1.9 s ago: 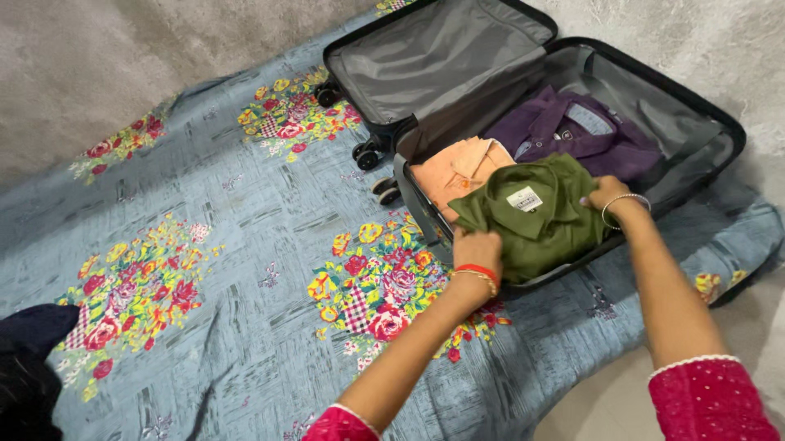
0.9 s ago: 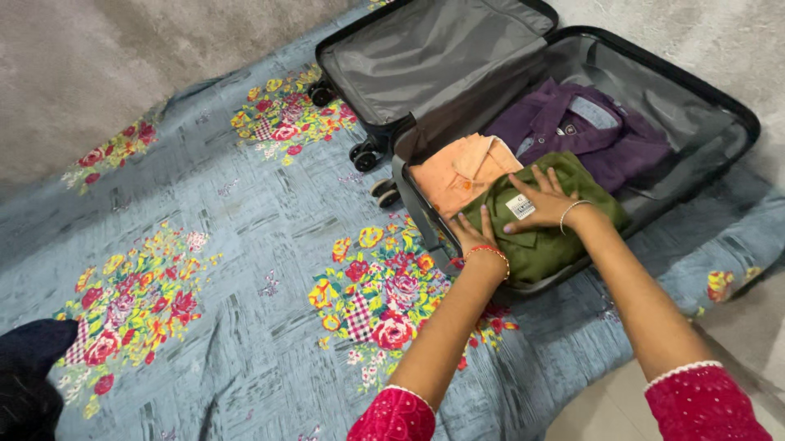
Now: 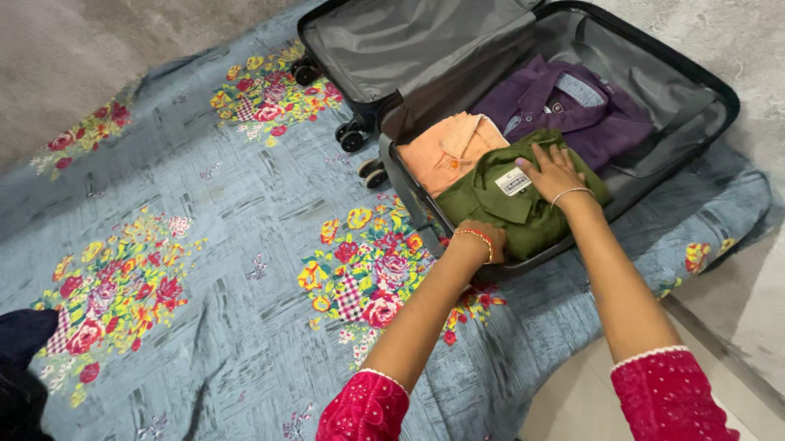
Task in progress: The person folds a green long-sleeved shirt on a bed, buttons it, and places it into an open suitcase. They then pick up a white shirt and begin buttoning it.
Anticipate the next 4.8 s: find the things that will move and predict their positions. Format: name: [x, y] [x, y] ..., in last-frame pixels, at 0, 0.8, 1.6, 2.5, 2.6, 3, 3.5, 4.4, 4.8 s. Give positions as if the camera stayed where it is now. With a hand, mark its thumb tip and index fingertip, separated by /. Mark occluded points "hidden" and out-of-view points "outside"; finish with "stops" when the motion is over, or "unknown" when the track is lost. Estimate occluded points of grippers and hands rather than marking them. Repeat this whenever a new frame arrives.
green folded shirt: [525, 198] [479, 224] [479, 224] [479, 224] [479, 224] [479, 224] [479, 224] [479, 224] hidden
off-white long-sleeved shirt: hidden outside outside outside outside [180, 261] [365, 306] [284, 267] [299, 250]
left hand: [503, 258]/[495, 245] [398, 209]/[388, 175] [55, 438]/[8, 420] outside outside [193, 385]/[142, 351] [247, 283]/[272, 263] [209, 328]/[217, 313] [160, 345]/[181, 353]
right hand: [519, 164]/[537, 144] [419, 191]/[421, 159] [64, 427]/[39, 401] outside [15, 435]/[20, 430] [199, 193]/[170, 181] [354, 287]/[343, 250] [309, 249]/[284, 221] [321, 295]/[327, 293]

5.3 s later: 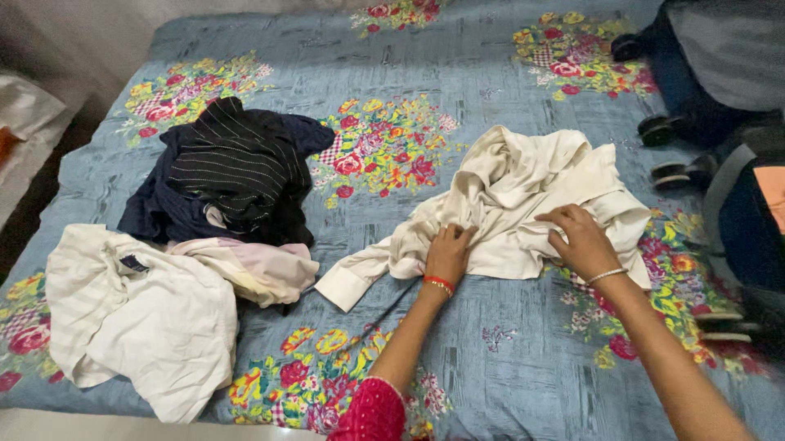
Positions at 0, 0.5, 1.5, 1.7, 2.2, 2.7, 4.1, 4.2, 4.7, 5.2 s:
off-white long-sleeved shirt: [534, 206] [525, 206] [509, 223] [510, 227] [505, 219] [495, 203] [509, 218] [509, 216] [509, 219] [507, 224]
left hand: [468, 248]/[475, 227] [448, 237]/[426, 219] [446, 209]/[442, 205] [442, 219]/[437, 212] [439, 234]/[434, 228] [438, 237]/[432, 233] [434, 237]/[432, 221] [440, 243]/[445, 222] [440, 241]/[441, 226] [434, 243]/[438, 231]
right hand: [550, 234]/[541, 219] [504, 221]/[506, 200] [492, 154]/[490, 141] [499, 189]/[487, 166] [482, 178]/[491, 179] [505, 125]/[517, 126] [442, 234]/[447, 226] [446, 234]/[451, 224] [446, 238]/[450, 231] [453, 248]/[450, 239]

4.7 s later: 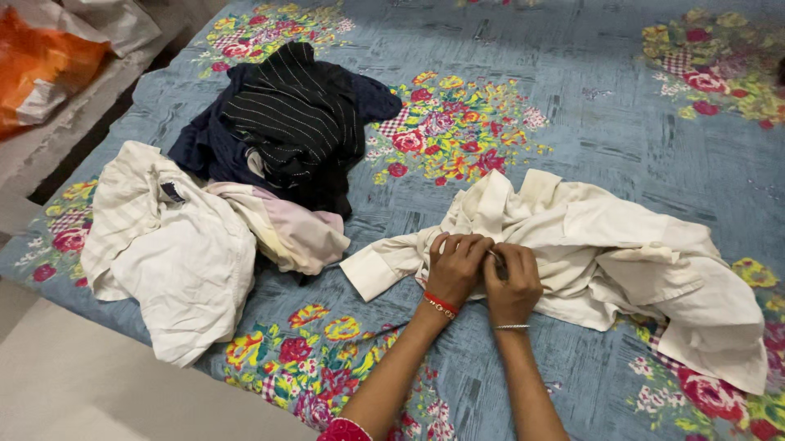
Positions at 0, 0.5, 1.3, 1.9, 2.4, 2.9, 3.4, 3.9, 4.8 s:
off-white long-sleeved shirt: [577, 251] [573, 256] [578, 266] [583, 279] [574, 268] [589, 276] [596, 279] [602, 277] [592, 274]
left hand: [483, 255]/[489, 238] [476, 255]/[484, 243] [436, 183]/[442, 174] [483, 221]/[488, 206] [498, 239]/[491, 233] [506, 245]/[503, 237] [506, 247]/[503, 241] [501, 245]/[489, 231] [505, 249]/[511, 234]
right hand: [492, 253]/[499, 247] [497, 267]/[497, 256] [649, 303]/[644, 290] [542, 247]/[538, 234] [539, 214]/[522, 201] [517, 242]/[522, 237] [520, 247]/[526, 241] [513, 251]/[514, 241] [514, 251]/[519, 244]

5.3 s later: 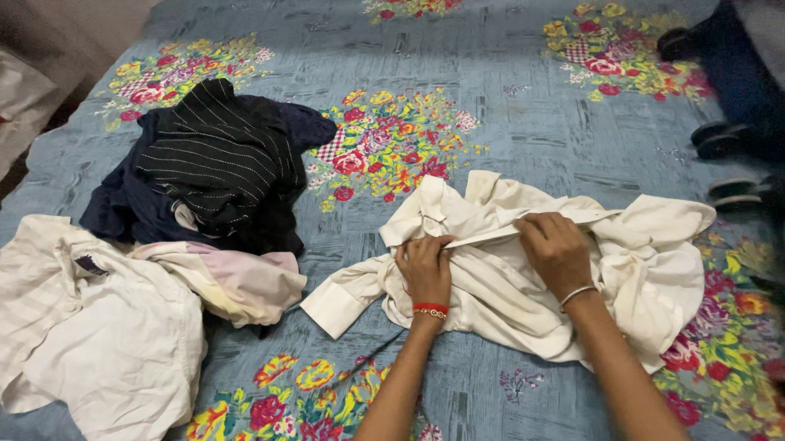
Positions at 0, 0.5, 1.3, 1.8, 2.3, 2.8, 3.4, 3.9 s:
left hand: [449, 250]/[452, 239] [470, 261]/[472, 244] [499, 275]/[494, 268] [496, 272]/[480, 261] [499, 269]/[482, 257] [503, 272]/[510, 253] [500, 274]/[504, 260] [503, 271]/[503, 259]
right hand: [522, 232]/[521, 225] [523, 260]/[523, 251] [518, 272]/[522, 265] [514, 277]/[514, 270] [512, 277]/[513, 265] [516, 273]/[521, 267] [515, 273]/[518, 266] [515, 272]/[522, 273]

